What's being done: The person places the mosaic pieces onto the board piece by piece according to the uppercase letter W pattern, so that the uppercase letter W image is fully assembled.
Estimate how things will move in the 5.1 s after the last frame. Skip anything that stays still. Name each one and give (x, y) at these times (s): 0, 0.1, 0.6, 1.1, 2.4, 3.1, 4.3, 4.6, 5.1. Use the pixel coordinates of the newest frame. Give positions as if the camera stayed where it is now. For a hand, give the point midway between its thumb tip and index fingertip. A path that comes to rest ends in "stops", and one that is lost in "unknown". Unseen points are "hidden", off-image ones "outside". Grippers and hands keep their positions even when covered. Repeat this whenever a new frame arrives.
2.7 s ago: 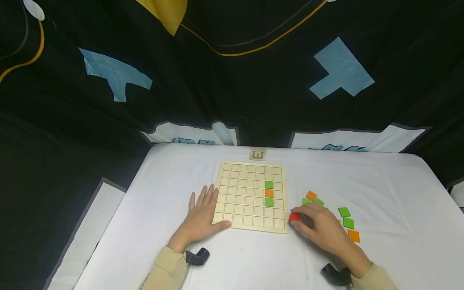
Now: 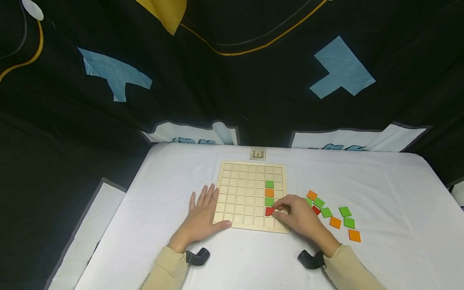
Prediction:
green square tile: (326, 213) (326, 213) (326, 213) (326, 213) (326, 213) (327, 213) (323, 210) (313, 208) (292, 209)
right hand: (267, 211) (267, 210) (266, 210) (268, 208) (320, 206) (319, 212) (317, 211) (307, 209) (287, 209)

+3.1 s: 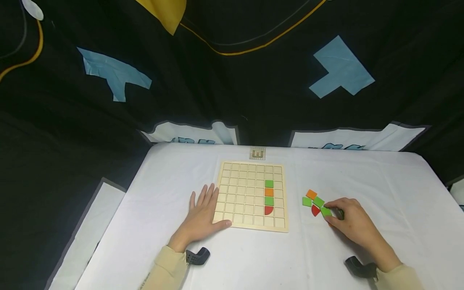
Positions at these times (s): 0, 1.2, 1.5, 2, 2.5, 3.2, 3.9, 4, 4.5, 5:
green square tile: (326, 212) (323, 209) (312, 208) (292, 208) (279, 206) (269, 208) (262, 208) stops
right hand: (318, 211) (317, 210) (306, 208) (287, 208) (272, 206) (262, 210) (256, 208) (255, 208) stops

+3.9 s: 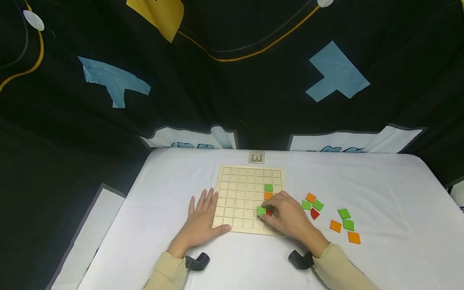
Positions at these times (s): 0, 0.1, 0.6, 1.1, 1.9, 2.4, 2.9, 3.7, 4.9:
right hand: (256, 212) (254, 212) (254, 214) (253, 214) (269, 209) (306, 210) (329, 223) (342, 233) (349, 237)

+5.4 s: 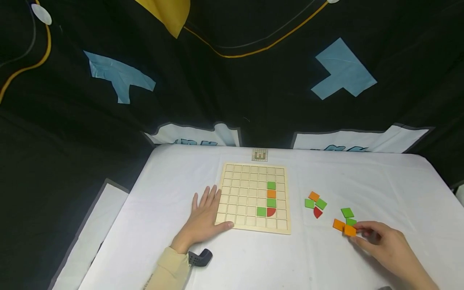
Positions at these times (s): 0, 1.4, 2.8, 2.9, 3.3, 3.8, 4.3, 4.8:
orange square tile: (350, 231) (300, 219) (259, 211) (257, 211) (254, 211) stops
right hand: (346, 233) (295, 219) (255, 212) (254, 212) (249, 212) stops

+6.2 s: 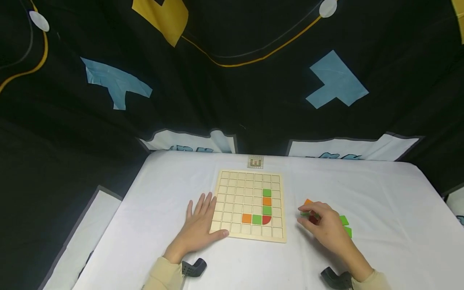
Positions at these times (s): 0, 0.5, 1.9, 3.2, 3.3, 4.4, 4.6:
green square tile: (316, 212) (316, 212) (319, 211) (317, 209) (317, 207) (292, 204) (287, 204)
right hand: (292, 214) (311, 209) (312, 210) (312, 209) (311, 208) (287, 205) (281, 205)

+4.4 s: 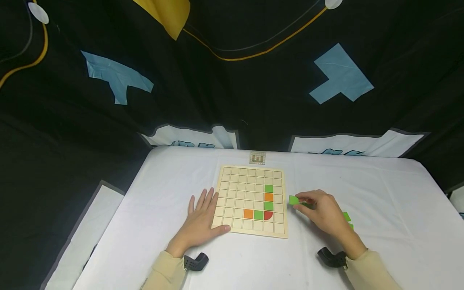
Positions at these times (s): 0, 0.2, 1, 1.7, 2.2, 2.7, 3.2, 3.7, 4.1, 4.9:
green square tile: (294, 201) (288, 200) (270, 201) (259, 203) (253, 203) stops
right hand: (289, 201) (283, 201) (265, 202) (254, 204) (248, 204) (245, 204) (245, 204) (245, 203) (245, 203) (273, 195)

